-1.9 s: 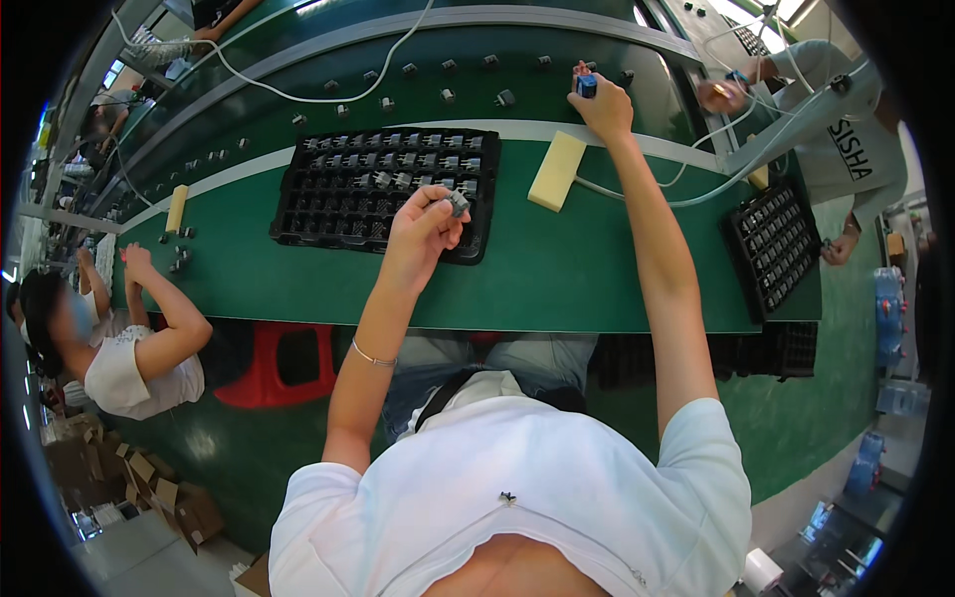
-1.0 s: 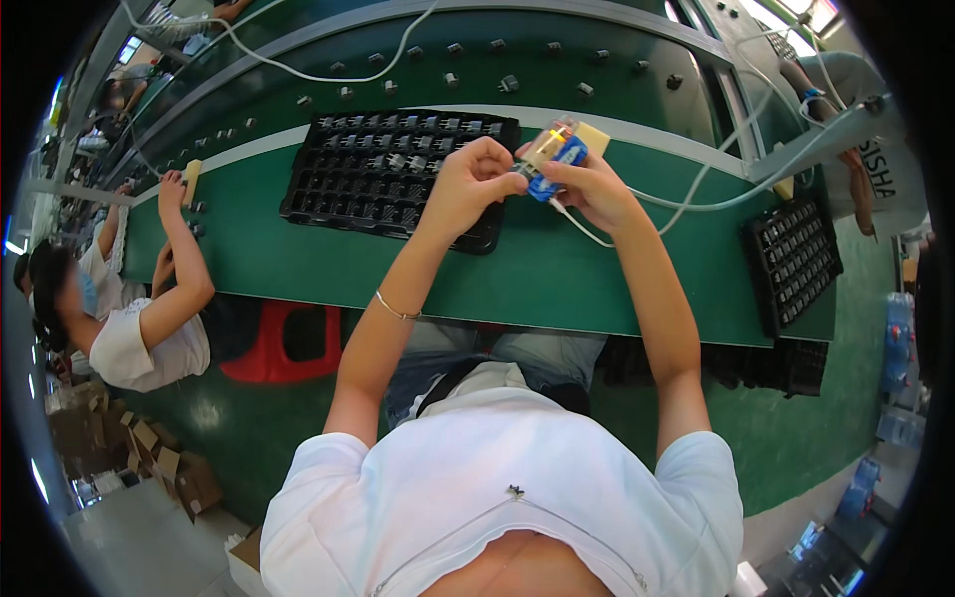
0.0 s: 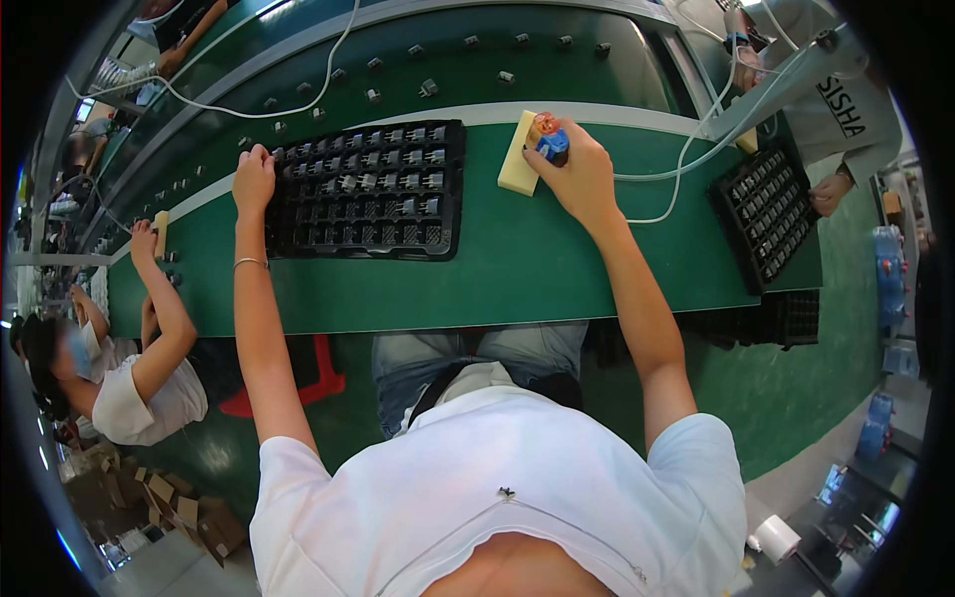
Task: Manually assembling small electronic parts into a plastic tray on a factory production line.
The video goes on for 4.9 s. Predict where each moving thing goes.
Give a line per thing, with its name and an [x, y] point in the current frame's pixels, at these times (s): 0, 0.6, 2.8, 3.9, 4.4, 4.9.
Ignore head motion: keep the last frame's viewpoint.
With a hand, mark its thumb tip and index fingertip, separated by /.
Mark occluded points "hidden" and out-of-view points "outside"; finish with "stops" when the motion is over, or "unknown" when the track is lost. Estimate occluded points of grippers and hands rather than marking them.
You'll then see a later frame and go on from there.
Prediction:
blue and clear corded tester: [551, 139] [547, 138] [549, 140] [571, 135] [554, 140] [554, 141]
small gray plug part: [275, 154] [291, 160] hidden hidden [378, 201] [379, 201]
left hand: [272, 153]/[266, 156] [277, 158]/[288, 150] unknown
right hand: [531, 150]/[553, 126] [529, 152]/[551, 128] [533, 157]/[549, 132] [560, 149]/[569, 136] [543, 159]/[564, 146] [545, 159]/[568, 153]

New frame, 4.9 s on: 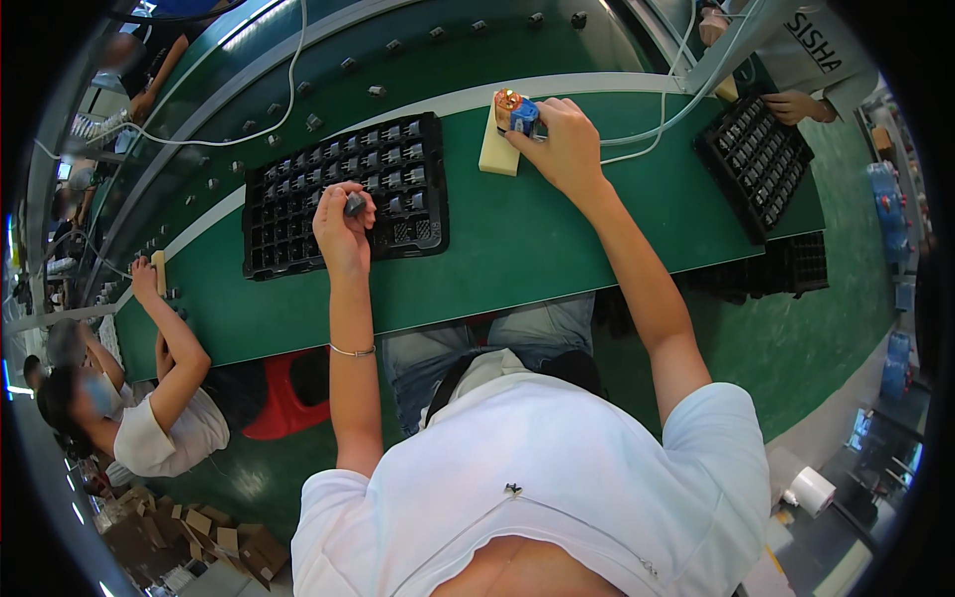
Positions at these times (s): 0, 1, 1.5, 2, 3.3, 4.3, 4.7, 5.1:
blue and clear corded tester: [518, 115] [493, 42] [437, 147] [540, 105] [518, 118] [462, 105] [455, 144] [462, 145]
small gray plug part: [354, 204] [363, 184] [405, 177] hidden hidden [547, 15] stops
small gray plug part: hidden hidden hidden hidden [419, 200] [412, 175] [424, 173] [435, 168]
left hand: [335, 190]/[356, 189] [368, 185]/[364, 171] [414, 178]/[405, 164] [276, 180]/[260, 191] [423, 206]/[418, 190] [405, 180]/[399, 175] [425, 176]/[415, 174] [427, 173]/[417, 165]
right hand: [511, 135]/[534, 124] [475, 67]/[487, 56] [428, 160]/[426, 147] [523, 112]/[533, 94] [502, 134]/[520, 104] [446, 116]/[438, 106] [442, 159]/[435, 144] [458, 160]/[450, 146]

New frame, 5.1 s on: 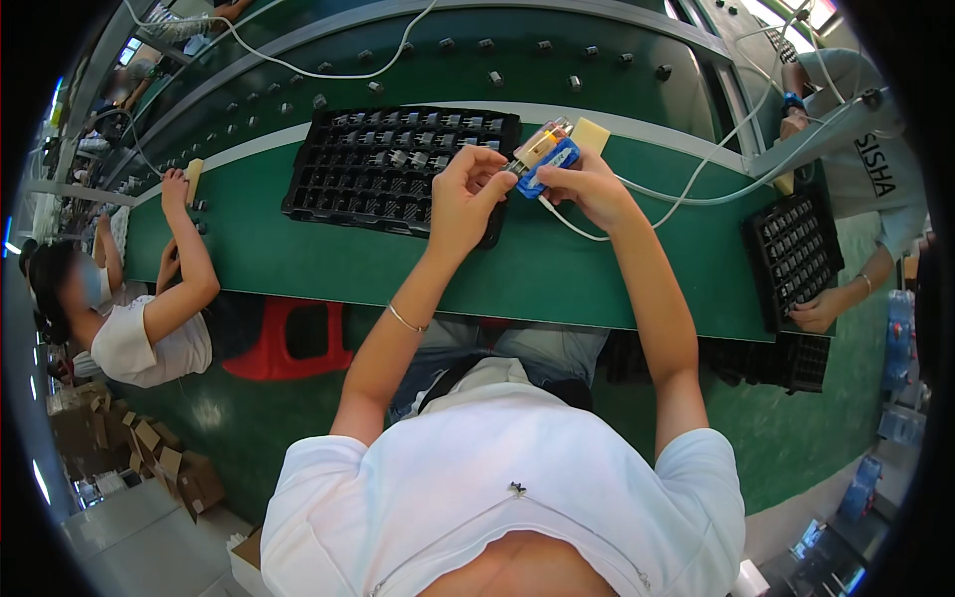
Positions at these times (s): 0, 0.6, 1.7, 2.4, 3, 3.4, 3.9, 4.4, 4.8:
blue and clear corded tester: [545, 158] [602, 151] [605, 145] [606, 76] [544, 166] [630, 148] [610, 152] [609, 150] [612, 113]
small gray plug part: hidden hidden [381, 153] [468, 186] [512, 180] hidden hidden hidden hidden
small gray plug part: hidden hidden hidden hidden hidden hidden [336, 106] [437, 154] [448, 164]
left hand: [506, 172]/[496, 162] [395, 154]/[371, 161] [369, 151]/[370, 149] [458, 178]/[460, 173] [515, 186]/[503, 168] [361, 115]/[340, 120] [353, 105]/[334, 113] [433, 157]/[430, 143] [448, 169]/[443, 154]
right hand: [539, 171]/[532, 156] [588, 160]/[609, 136] [587, 153]/[608, 130] [580, 89]/[586, 79] [536, 169]/[523, 158] [614, 143]/[627, 133] [590, 159]/[613, 140] [589, 157]/[610, 140] [590, 109]/[605, 106]

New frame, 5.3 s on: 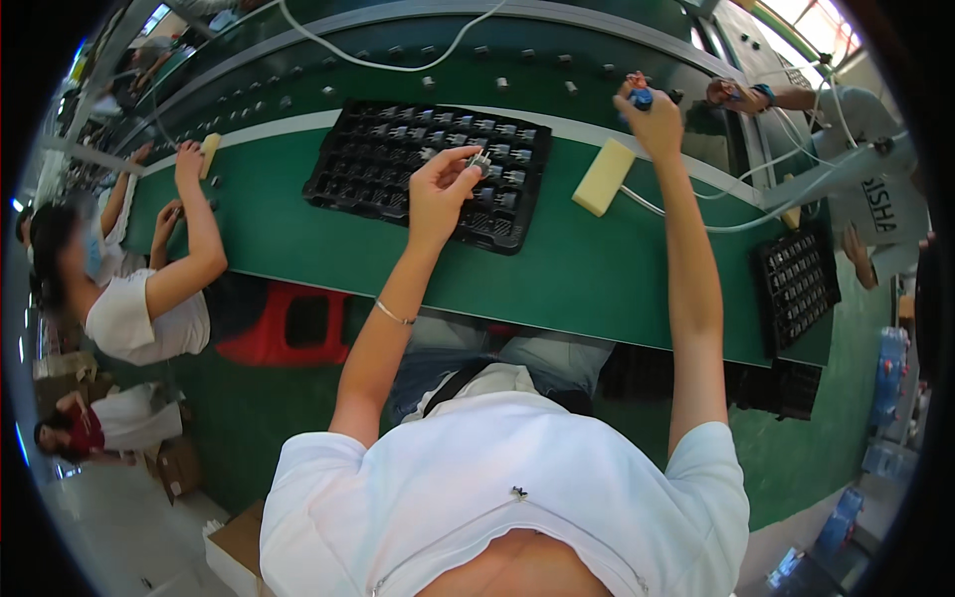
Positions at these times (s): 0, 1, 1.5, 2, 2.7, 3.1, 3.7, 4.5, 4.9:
blue and clear corded tester: [639, 96] [578, 170] [629, 169] [622, 169] [626, 129] [633, 90] [571, 165] [574, 174] [571, 175]
small gray plug part: [479, 164] [545, 178] hidden hidden hidden hidden hidden hidden hidden
small gray plug part: hidden hidden hidden [423, 153] [448, 184] [486, 188] [534, 175] [547, 180] [545, 179]
left hand: [476, 170]/[474, 150] [542, 184]/[531, 169] [437, 151]/[406, 158] [416, 142]/[406, 151] [436, 167]/[459, 168] [473, 186]/[481, 175] [534, 181]/[528, 169] [547, 183]/[537, 175] [547, 179]/[537, 174]
right hand: [612, 99]/[626, 101] [579, 172]/[565, 161] [611, 174]/[634, 155] [604, 175]/[627, 157] [607, 137]/[627, 121] [617, 98]/[634, 88] [556, 168]/[552, 153] [568, 174]/[557, 166] [565, 178]/[555, 168]

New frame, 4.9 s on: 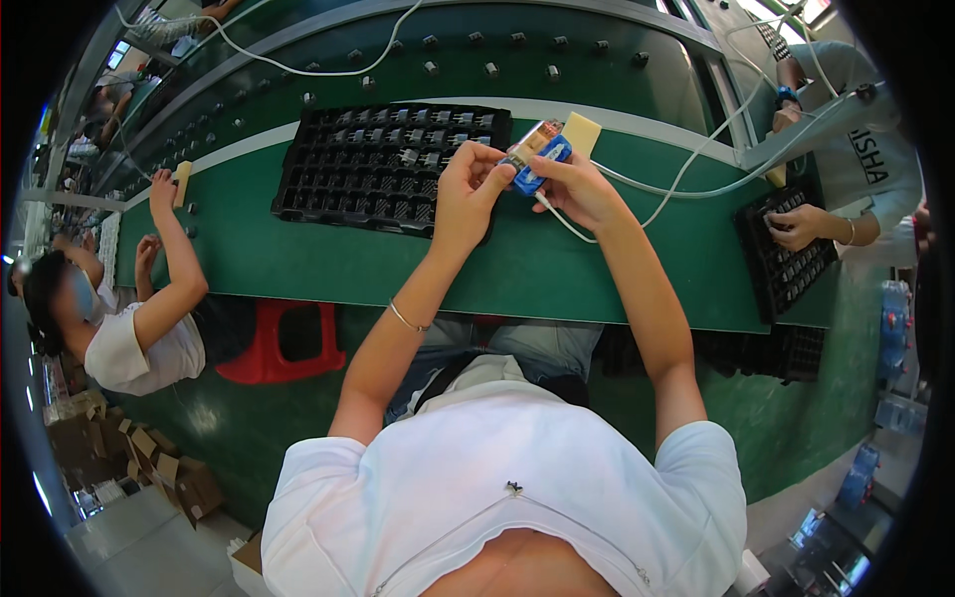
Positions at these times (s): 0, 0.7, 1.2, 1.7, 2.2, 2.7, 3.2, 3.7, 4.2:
blue and clear corded tester: [537, 157] [593, 144] [593, 146] [597, 96] [586, 61] [540, 147] [548, 155] [621, 135] [601, 142]
small gray plug part: hidden hidden [384, 147] [460, 183] [457, 175] [508, 161] [517, 169] hidden hidden
left hand: [510, 164]/[500, 160] [413, 150]/[389, 159] [401, 145]/[397, 153] [446, 164]/[456, 174] [451, 169]/[463, 167] [504, 170]/[501, 161] [521, 171]/[513, 159] [455, 164]/[437, 155] [451, 170]/[429, 167]
right hand: [530, 160]/[520, 152] [577, 154]/[599, 132] [578, 155]/[598, 133] [576, 108]/[593, 88] [576, 73]/[590, 67] [519, 155]/[520, 132] [534, 161]/[531, 141] [603, 136]/[614, 118] [582, 148]/[602, 129]

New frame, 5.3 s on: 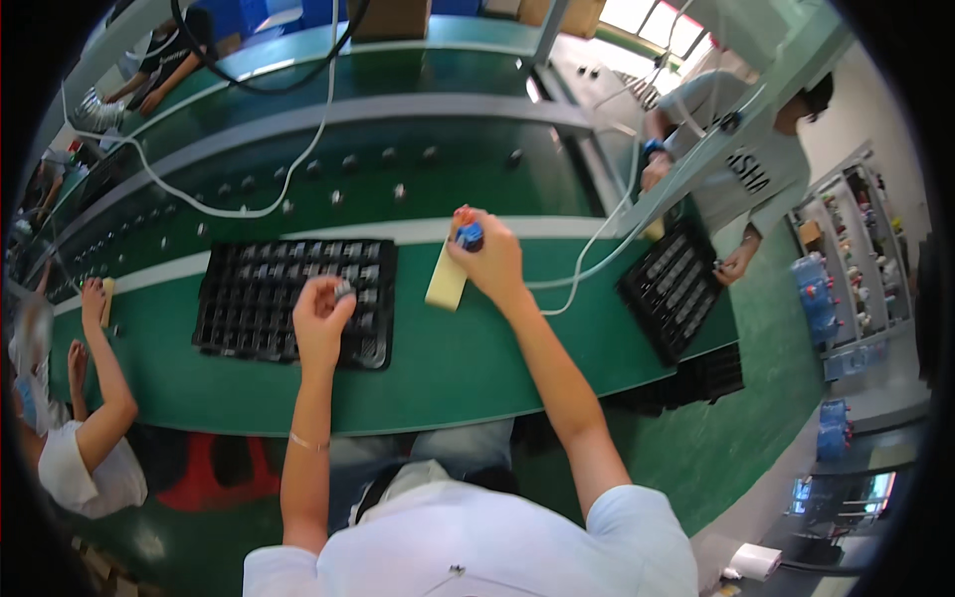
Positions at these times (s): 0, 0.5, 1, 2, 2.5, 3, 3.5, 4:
blue and clear corded tester: [469, 233] [456, 174] [430, 273] [500, 240] [483, 253] [483, 253] [482, 248] [477, 210]
small gray plug part: [343, 290] [366, 300] [400, 290] hidden hidden hidden hidden hidden
left hand: [349, 298]/[340, 285] [367, 301]/[367, 291] [401, 293]/[394, 285] [376, 301]/[355, 296] [364, 299]/[339, 299] [360, 283]/[338, 293] [355, 284]/[334, 294] [345, 292]/[336, 284]
right hand: [454, 237]/[468, 217] [449, 183]/[462, 177] [417, 277]/[420, 252] [481, 243]/[493, 226] [468, 263]/[484, 244] [467, 265]/[484, 245] [468, 262]/[485, 241] [459, 217]/[473, 208]

